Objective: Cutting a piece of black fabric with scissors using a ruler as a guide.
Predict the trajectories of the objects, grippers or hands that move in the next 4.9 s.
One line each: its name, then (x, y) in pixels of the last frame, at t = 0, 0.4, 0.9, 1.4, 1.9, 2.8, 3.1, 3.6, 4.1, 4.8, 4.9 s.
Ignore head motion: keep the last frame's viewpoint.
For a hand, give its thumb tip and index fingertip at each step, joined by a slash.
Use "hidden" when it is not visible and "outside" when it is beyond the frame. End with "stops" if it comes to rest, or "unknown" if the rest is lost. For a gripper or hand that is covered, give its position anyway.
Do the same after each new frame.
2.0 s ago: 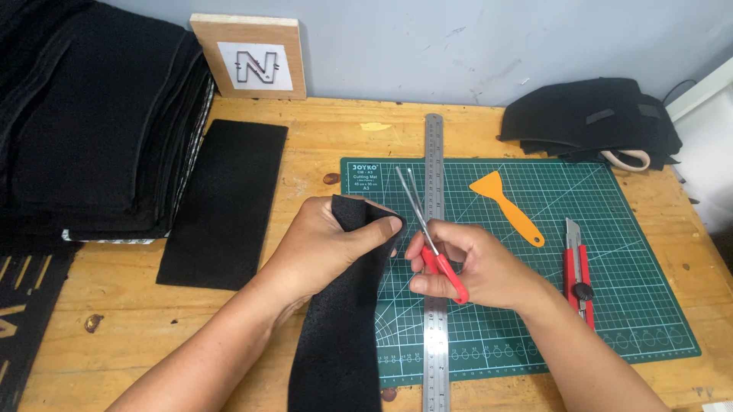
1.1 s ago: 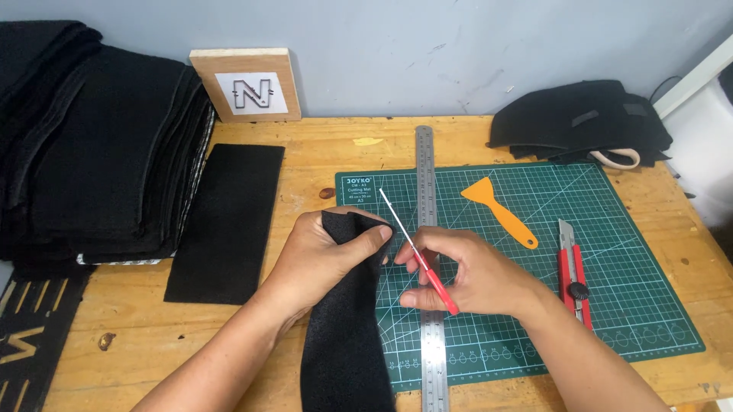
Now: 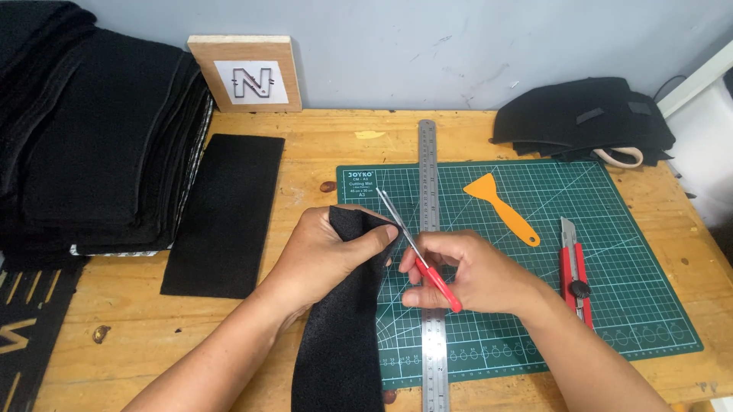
red-handled scissors: (417, 252) (415, 248) (457, 216) (433, 237) (425, 242) (424, 242) (423, 240) (427, 245) (417, 252) stops
black fabric strip: (342, 318) (343, 318) (370, 304) (378, 305) (376, 310) (376, 310) (376, 310) (365, 315) stops
left hand: (390, 233)/(394, 226) (390, 232)/(394, 227) (387, 211)/(386, 205) (389, 205)/(385, 203) (393, 213)/(389, 208) (391, 214)/(389, 209) (393, 209)/(391, 205) (391, 223)/(392, 211) (390, 224)/(391, 215) stops
right hand: (405, 306)/(409, 279) (404, 299)/(407, 274) (421, 242)/(422, 214) (405, 272)/(415, 235) (404, 283)/(413, 250) (404, 281)/(416, 251) (404, 279)/(416, 252) (405, 288)/(411, 252) (398, 301)/(399, 263) stops

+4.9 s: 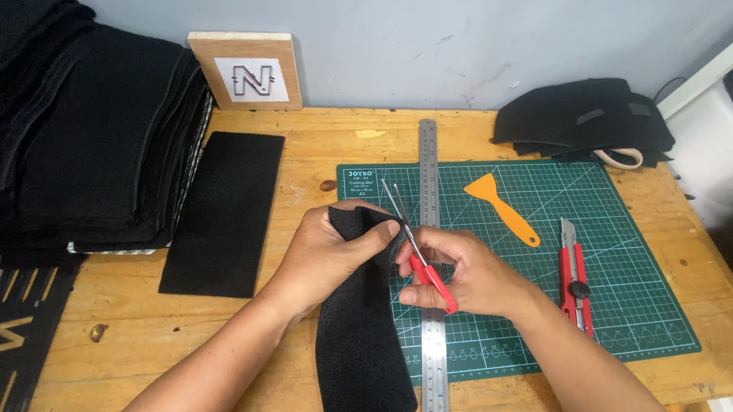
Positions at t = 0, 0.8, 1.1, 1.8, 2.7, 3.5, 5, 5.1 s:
black fabric strip: (360, 314) (355, 315) (355, 315) (355, 316) (349, 317) (346, 318) stops

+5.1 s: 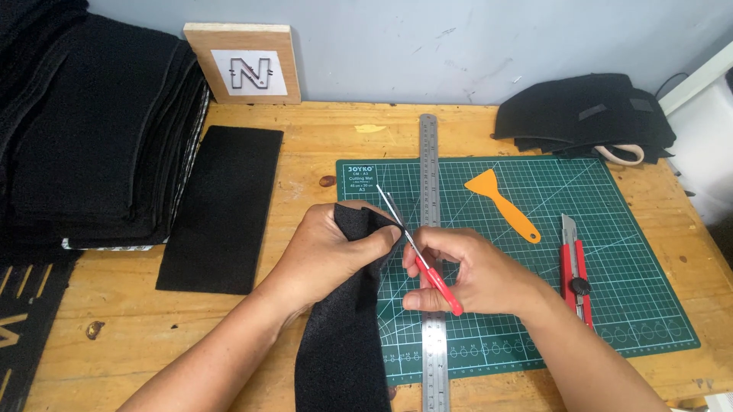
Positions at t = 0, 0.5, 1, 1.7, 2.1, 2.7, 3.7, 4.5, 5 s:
red-handled scissors: (418, 252) (417, 252) (416, 252) (453, 224) (457, 218) (471, 201) (440, 224) (419, 241) (413, 250)
black fabric strip: (344, 317) (343, 317) (343, 318) (362, 307) (372, 307) (378, 293) (320, 284) (292, 261) (310, 268)
left hand: (395, 232)/(396, 226) (396, 232)/(396, 227) (394, 231)/(395, 227) (390, 210)/(393, 201) (394, 210)/(396, 201) (386, 207)/(393, 206) (370, 202)/(373, 194) (378, 212)/(377, 202) (382, 213)/(390, 205)
right hand: (404, 305)/(409, 274) (400, 306)/(406, 275) (401, 304)/(408, 274) (416, 252)/(419, 220) (421, 243)/(424, 213) (432, 224)/(441, 210) (415, 261)/(419, 238) (399, 284)/(401, 261) (396, 287)/(399, 270)

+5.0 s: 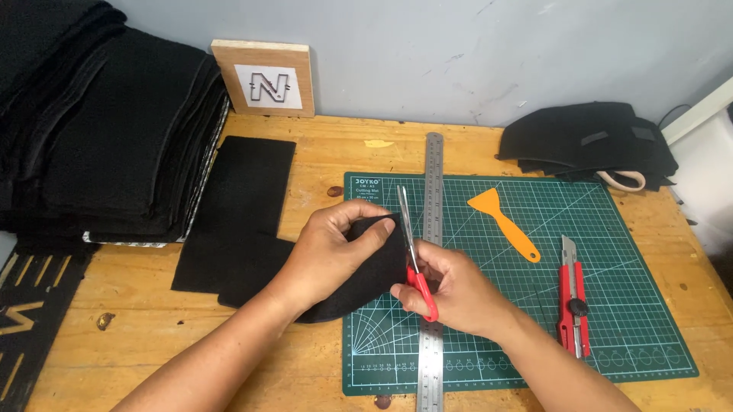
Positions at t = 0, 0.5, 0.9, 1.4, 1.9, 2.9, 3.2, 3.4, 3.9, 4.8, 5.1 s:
black fabric strip: (315, 272) (319, 283) (320, 284) (319, 283) (319, 284) (323, 281) (323, 281) (324, 283) stops
left hand: (387, 224)/(395, 217) (393, 235)/(402, 227) (395, 239)/(404, 231) (398, 238)/(404, 232) stops
right hand: (397, 296)/(400, 280) (409, 317)/(408, 286) (414, 314)/(414, 286) (414, 306)/(412, 282) (415, 318)/(414, 289) (419, 290)/(416, 262) (415, 291)/(414, 265) (410, 302)/(410, 275) (402, 309)/(411, 285) (400, 311)/(405, 285) (399, 309)/(404, 284)

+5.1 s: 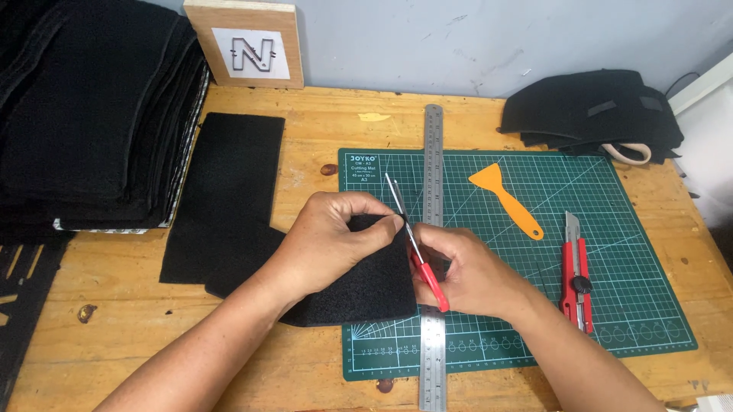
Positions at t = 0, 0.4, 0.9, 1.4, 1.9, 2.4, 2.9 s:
left hand: (397, 220)/(403, 218) (397, 224)/(403, 218) (396, 229)/(404, 222) (399, 232)/(407, 226) (396, 243)/(406, 235) (394, 244)/(402, 239) (394, 247)/(401, 243)
right hand: (400, 293)/(405, 267) (401, 290)/(407, 264) (401, 297)/(406, 267) (406, 299)/(406, 271) (411, 308)/(415, 282) (413, 307)/(416, 279) (410, 312)/(413, 284)

